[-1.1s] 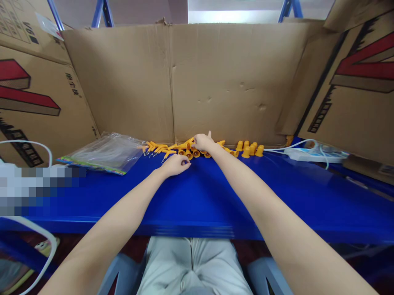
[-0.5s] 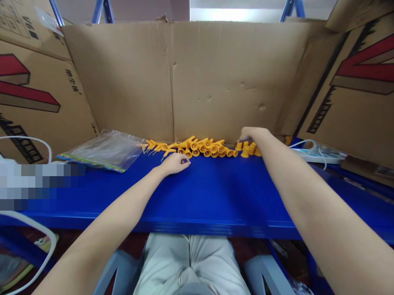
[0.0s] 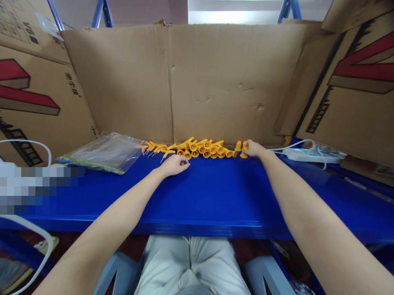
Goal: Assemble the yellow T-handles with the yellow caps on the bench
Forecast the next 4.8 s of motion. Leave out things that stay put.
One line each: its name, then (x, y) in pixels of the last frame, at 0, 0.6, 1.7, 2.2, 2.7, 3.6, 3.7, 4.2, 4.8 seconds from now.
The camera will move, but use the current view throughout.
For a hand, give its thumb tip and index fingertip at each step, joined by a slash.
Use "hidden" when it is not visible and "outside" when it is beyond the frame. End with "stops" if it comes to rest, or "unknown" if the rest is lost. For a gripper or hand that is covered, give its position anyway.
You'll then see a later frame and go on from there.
yellow T-handle with metal screw: (167, 152) (167, 152) (167, 152) (167, 152) (170, 150) (163, 139) (164, 139) (169, 142) (175, 145)
yellow cap: (244, 153) (245, 154) (242, 153) (241, 153) (241, 153) (241, 154) (242, 152) (232, 144) (203, 162)
left hand: (188, 165)/(187, 167) (188, 164)/(187, 166) (149, 154)/(148, 153) (162, 151)/(162, 150) (169, 155)/(170, 154) (166, 139)/(163, 141) (168, 141)/(163, 142) (173, 141)/(169, 144) (175, 144)/(175, 146)

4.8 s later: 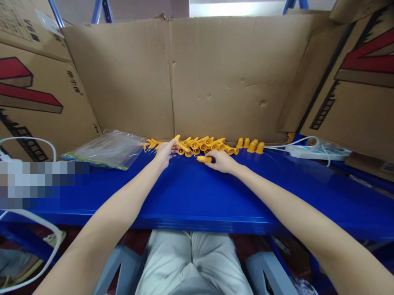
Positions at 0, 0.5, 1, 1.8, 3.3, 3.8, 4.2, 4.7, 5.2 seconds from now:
yellow T-handle with metal screw: (176, 142) (185, 147) (188, 153) stops
left hand: (177, 141)/(177, 144) (183, 145)/(185, 147) (189, 160)/(191, 149) (189, 164)/(191, 157) (191, 162)/(188, 156) (192, 161)/(187, 156) (193, 162)/(187, 157) stops
right hand: (206, 163)/(204, 159) (206, 160)/(204, 156) (207, 158)/(206, 152) (209, 151)/(211, 156) (210, 150)/(212, 161) (208, 157)/(211, 158) (207, 155)/(213, 160) (205, 159)/(201, 156) (203, 161)/(205, 160)

